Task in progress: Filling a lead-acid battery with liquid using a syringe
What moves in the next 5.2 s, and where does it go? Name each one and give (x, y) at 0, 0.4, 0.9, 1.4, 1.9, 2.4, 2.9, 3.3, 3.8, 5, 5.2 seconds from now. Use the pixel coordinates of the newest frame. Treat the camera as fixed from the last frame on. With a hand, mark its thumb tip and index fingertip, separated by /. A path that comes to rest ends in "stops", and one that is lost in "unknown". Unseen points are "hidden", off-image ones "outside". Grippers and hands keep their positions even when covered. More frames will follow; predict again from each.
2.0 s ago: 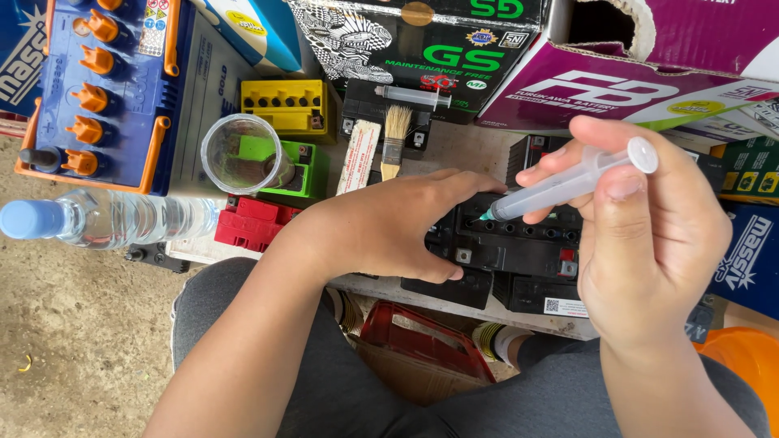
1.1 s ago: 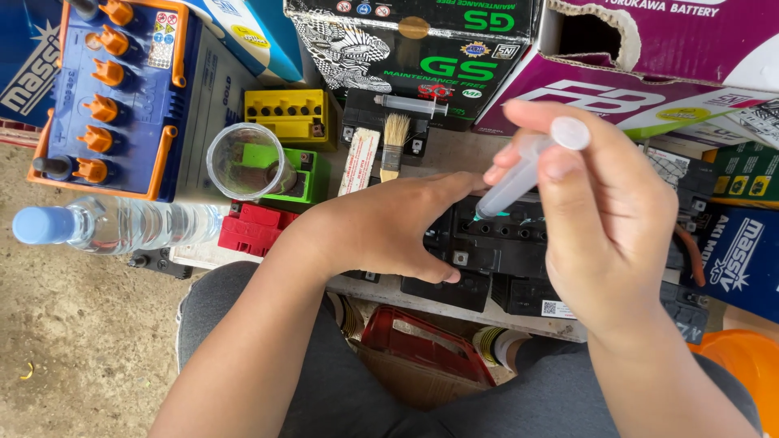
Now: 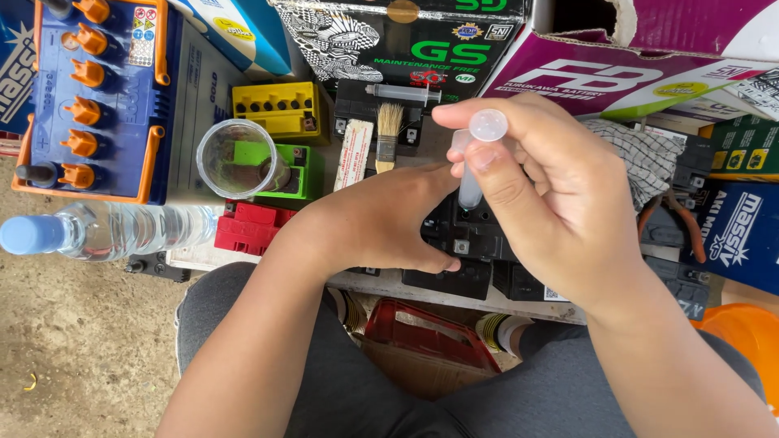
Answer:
clear plastic syringe with green needle hub: (475, 168) (481, 177) (546, 183) (552, 191) (543, 194) (526, 219) (508, 231) (510, 230) (508, 224) (472, 216) (463, 198)
left hand: (458, 272)/(478, 172) (455, 272)/(474, 179) (450, 269)/(485, 181) (450, 268)/(484, 184) (452, 269)/(485, 185) (452, 270)/(482, 179) (452, 271)/(483, 178) (451, 272)/(484, 178) (452, 271)/(484, 178) (455, 270)/(482, 191) (454, 272)/(473, 195)
right hand: (479, 144)/(445, 115) (493, 163)/(457, 125) (589, 168)/(564, 136) (597, 180)/(569, 150) (585, 188)/(556, 155) (552, 229)/(530, 199) (531, 245)/(505, 217) (534, 243)/(505, 213) (530, 235)/(500, 206) (486, 218)/(458, 184) (477, 202)/(443, 167)

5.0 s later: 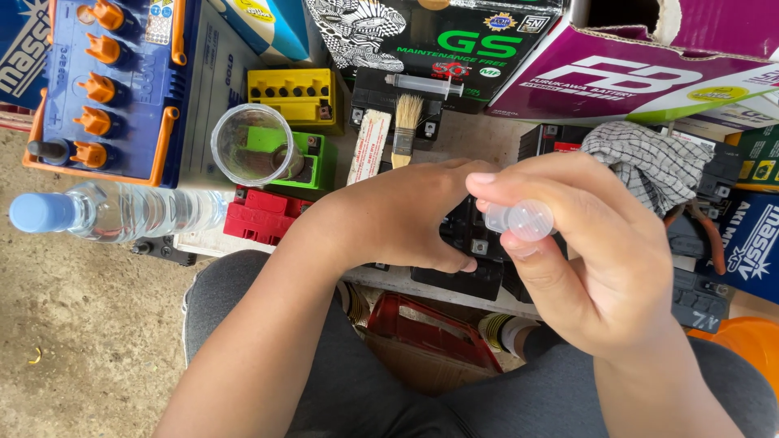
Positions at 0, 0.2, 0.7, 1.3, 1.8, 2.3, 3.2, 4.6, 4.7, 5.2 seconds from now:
clear plastic syringe with green needle hub: (504, 219) (496, 200) (520, 181) (525, 171) (536, 158) (538, 153) (534, 148) (550, 176) (554, 178) (582, 184)
left hand: (472, 271)/(504, 191) (471, 273)/(494, 195) (495, 256)/(518, 177) (523, 219)/(551, 167) (527, 202)/(565, 149) (531, 197)/(543, 169) (527, 198)/(541, 155) (536, 224)/(565, 161) (537, 227)/(566, 163) (544, 233)/(569, 198)
right hand: (520, 223)/(489, 185) (513, 205)/(475, 166) (536, 179)/(491, 138) (547, 162)/(505, 121) (553, 149)/(515, 108) (553, 133)/(524, 108) (551, 110)/(526, 98) (576, 162)/(543, 133) (574, 171)/(545, 140) (577, 194)/(561, 158)

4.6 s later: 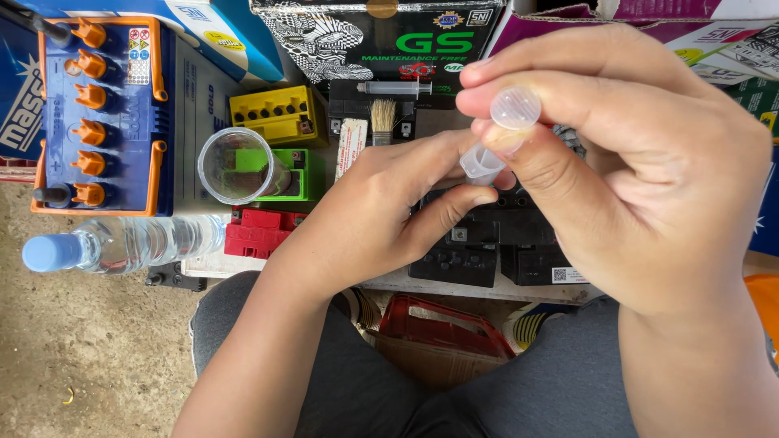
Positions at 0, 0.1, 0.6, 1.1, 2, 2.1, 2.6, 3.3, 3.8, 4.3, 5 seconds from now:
clear plastic syringe with green needle hub: (489, 153) (494, 155) (519, 156) (543, 152) (644, 140) (548, 175) (358, 226) (307, 229) (303, 226) (302, 210) (348, 178)
left hand: (491, 201)/(507, 138) (493, 203)/(507, 139) (497, 207)/(516, 172) (501, 211)/(522, 172) (461, 245)/(455, 228) (436, 240)/(446, 189) (292, 212)/(335, 192) (273, 206)/(318, 197) (271, 207)/(315, 193) (283, 211)/(329, 198) (323, 215)/(348, 186)
right hand: (499, 135)/(472, 115) (499, 144)/(476, 120) (510, 166)/(494, 135) (514, 166)/(500, 125) (624, 171)/(676, 111) (529, 199)/(562, 159) (376, 357)/(352, 180) (359, 334)/(317, 207) (321, 302)/(312, 211) (346, 248)/(340, 214) (399, 187)/(395, 144)

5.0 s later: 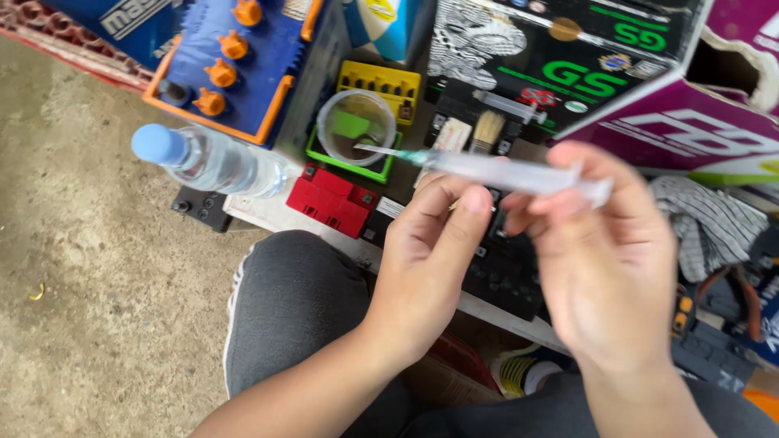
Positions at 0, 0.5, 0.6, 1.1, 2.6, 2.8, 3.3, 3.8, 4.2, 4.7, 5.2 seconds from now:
clear plastic syringe with green needle hub: (505, 174) outside outside (759, 228) (683, 207) (681, 201) (693, 179) (689, 175) (691, 172) (691, 169) (697, 172)
left hand: (481, 201)/(502, 182) (526, 223)/(533, 233) (530, 222)/(533, 232) (539, 220)/(542, 233) (611, 208)/(664, 159) (641, 232)/(685, 179) (665, 222)/(711, 171) (669, 218)/(693, 168) stops
right hand: (565, 199)/(566, 158) outside outside outside (696, 205)/(711, 166) (703, 195)/(683, 177) (723, 164)/(693, 138) (728, 154)/(697, 132) (729, 150)/(708, 128) (730, 145)/(711, 121) (740, 140)/(722, 119)

